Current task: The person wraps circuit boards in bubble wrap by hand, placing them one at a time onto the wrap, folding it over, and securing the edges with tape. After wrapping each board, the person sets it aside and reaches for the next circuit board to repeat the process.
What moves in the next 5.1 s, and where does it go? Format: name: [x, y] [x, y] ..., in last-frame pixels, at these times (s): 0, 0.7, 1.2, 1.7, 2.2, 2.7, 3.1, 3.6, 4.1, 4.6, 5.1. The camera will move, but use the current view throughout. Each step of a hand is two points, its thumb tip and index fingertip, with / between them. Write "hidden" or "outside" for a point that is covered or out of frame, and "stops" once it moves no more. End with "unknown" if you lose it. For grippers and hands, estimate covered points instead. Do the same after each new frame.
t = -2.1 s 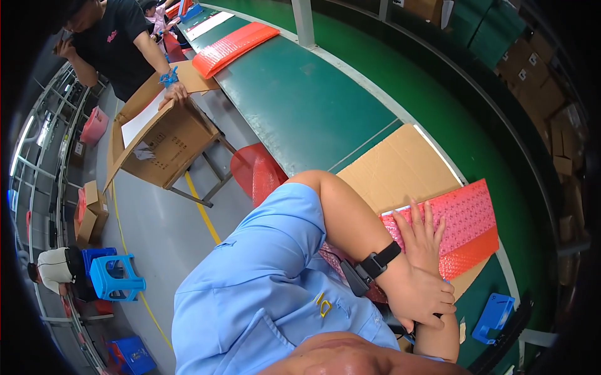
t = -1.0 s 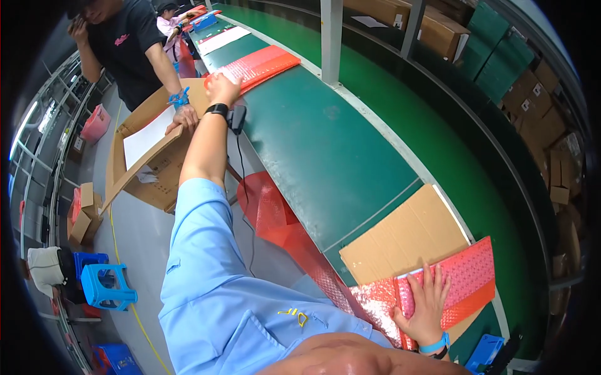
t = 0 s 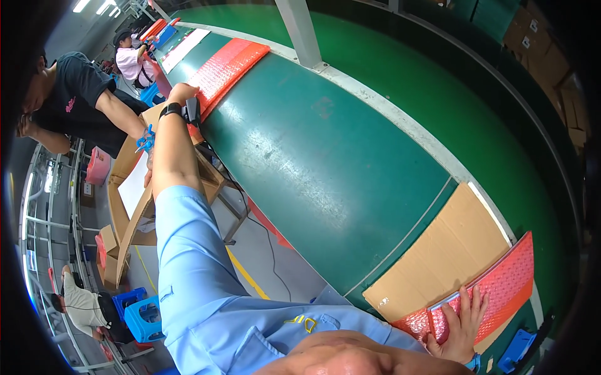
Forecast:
red bubble-wrapped circuit board package: [224, 69] [220, 71] [225, 69] [225, 68] [219, 71] [215, 80] [212, 85] [212, 85] [212, 85] [233, 70] [236, 98]
left hand: [200, 87]/[192, 92] [202, 81]/[203, 82] [209, 82]/[206, 85] [208, 81]/[199, 79] [227, 76]/[196, 70] [261, 82]/[229, 69] [397, 142]/[392, 86] [423, 332]/[451, 303] [256, 131]/[249, 125] [203, 99]/[210, 109] [217, 137]/[223, 139]

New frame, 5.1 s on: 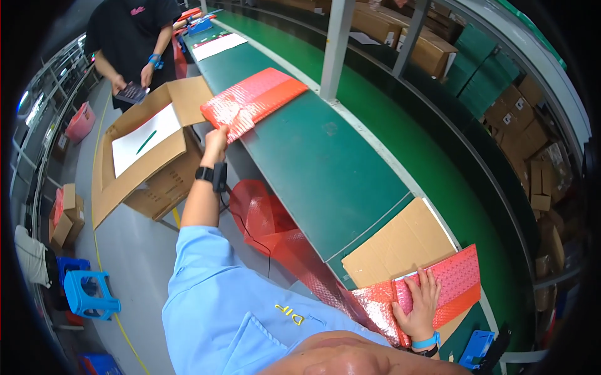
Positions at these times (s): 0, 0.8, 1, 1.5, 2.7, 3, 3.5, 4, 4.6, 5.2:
red bubble-wrapped circuit board package: [254, 101] [284, 200] [297, 211] [337, 212] [322, 195] [321, 193] [320, 195] [325, 193] [326, 199] [315, 175]
left hand: [226, 127]/[229, 131] [247, 208]/[248, 193] [277, 231]/[266, 202] [295, 230]/[279, 206] [302, 192]/[303, 186] [304, 188]/[298, 188] [307, 189]/[303, 187] [313, 190]/[314, 161] [310, 183]/[310, 164] [299, 168]/[301, 150]
right hand: [393, 304]/[407, 281] [364, 226]/[369, 198] [305, 232]/[289, 192] [289, 249]/[276, 201] [324, 206]/[321, 185] [328, 207]/[323, 197] [328, 222]/[321, 211] [331, 224]/[323, 214] [333, 251]/[327, 232] [488, 364]/[485, 362]

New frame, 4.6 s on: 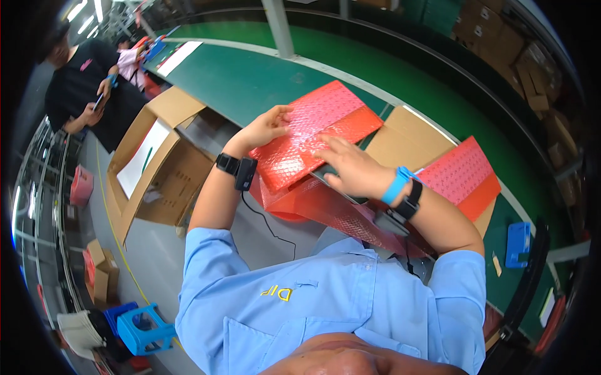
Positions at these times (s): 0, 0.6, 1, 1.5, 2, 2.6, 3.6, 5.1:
red bubble-wrapped circuit board package: [310, 132] [301, 124] [290, 123] [290, 122] [316, 131] [301, 129] [305, 136] [209, 71]
strip of clear tape: hidden hidden hidden [515, 268] [456, 215] [297, 158] [280, 138] hidden
left hand: [293, 126]/[290, 113] [284, 121]/[280, 107] [277, 119]/[273, 106] [278, 119]/[275, 106] [299, 116]/[291, 105] [290, 164]/[289, 163] [274, 147]/[259, 131] [219, 71]/[222, 81]
right hand: [332, 174]/[320, 157] [536, 263]/[532, 262] [526, 250]/[519, 255] [517, 270]/[514, 274] [464, 216]/[479, 229] [308, 154]/[325, 150] [300, 115]/[303, 109] [458, 254]/[454, 237]

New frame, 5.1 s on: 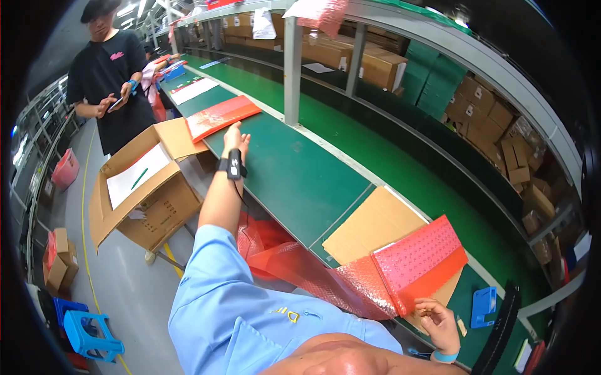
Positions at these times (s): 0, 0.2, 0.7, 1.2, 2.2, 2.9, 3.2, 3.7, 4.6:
circuit boards in long red bubble wrap sheet: [420, 264] [418, 260] [410, 254] [412, 256] [431, 257] stops
left hand: [236, 119]/[235, 129] [310, 137]/[299, 125] [410, 251]/[427, 235] [399, 253]/[420, 235] [420, 280]/[440, 267] [405, 327]/[435, 324] [406, 327]/[434, 324] unknown
right hand: [423, 315]/[420, 301] [432, 302]/[439, 286] [432, 249]/[444, 236] [426, 251]/[438, 237] [356, 271]/[356, 249] unknown

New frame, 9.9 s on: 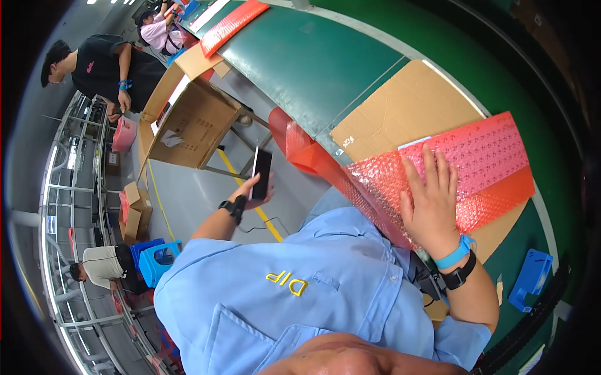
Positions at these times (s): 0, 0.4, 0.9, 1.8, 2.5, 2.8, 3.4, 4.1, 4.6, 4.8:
smartphone in pink patterned case: [261, 174] [285, 173] [268, 162] [365, 46] [383, 64] [382, 63] [377, 71] [378, 72] [370, 73] [370, 73]
left hand: [257, 173]/[271, 176] [263, 176]/[301, 168] [236, 166]/[284, 156] [370, 59]/[354, 40] [389, 76]/[381, 55] [387, 73]/[379, 44] [380, 84]/[376, 54] [379, 72]/[379, 54] [334, 33]/[331, 28] [336, 35]/[332, 29]

